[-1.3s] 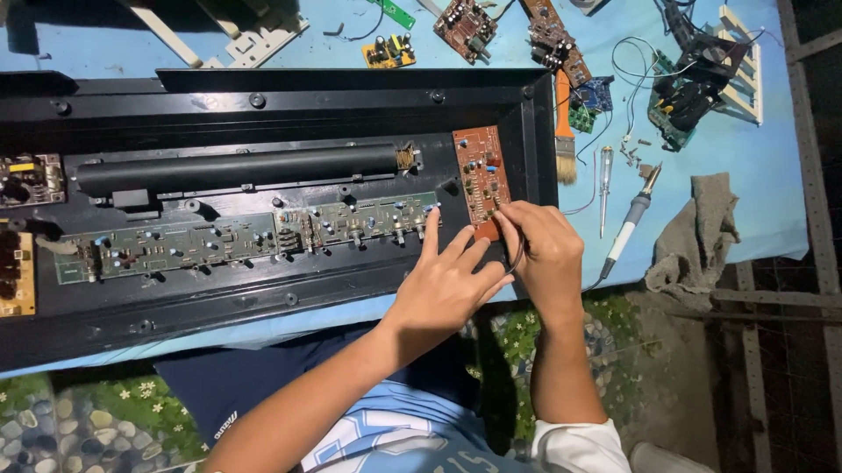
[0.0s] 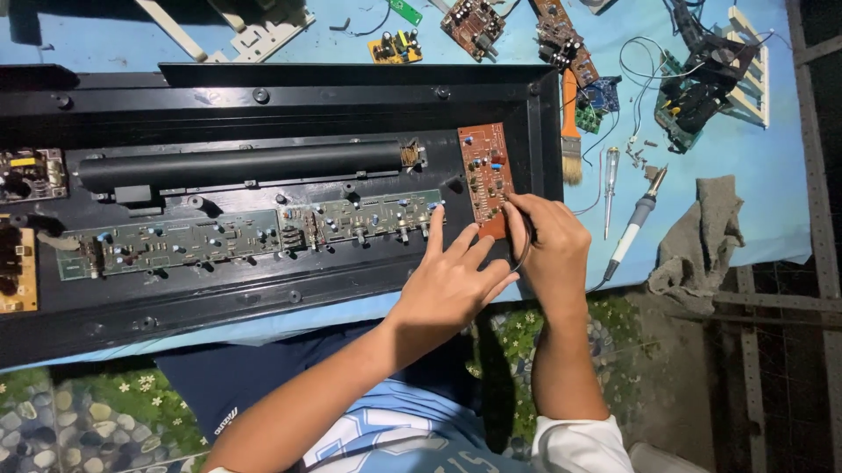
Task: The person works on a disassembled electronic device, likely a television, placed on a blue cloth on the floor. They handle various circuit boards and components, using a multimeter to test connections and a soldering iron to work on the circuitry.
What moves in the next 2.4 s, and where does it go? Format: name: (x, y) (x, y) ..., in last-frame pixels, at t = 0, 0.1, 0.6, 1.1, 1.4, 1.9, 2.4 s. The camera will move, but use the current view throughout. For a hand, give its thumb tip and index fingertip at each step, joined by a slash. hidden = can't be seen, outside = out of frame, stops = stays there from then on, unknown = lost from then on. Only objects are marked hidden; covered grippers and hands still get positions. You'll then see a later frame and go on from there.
thin black wire lead: (526, 247) (526, 247) (520, 250) (516, 248) stops
left hand: (515, 276)/(493, 272) (514, 274)/(493, 271) (511, 260)/(488, 232) (505, 266)/(488, 227) (506, 265)/(487, 226) (505, 262)/(484, 224) (505, 264)/(489, 217)

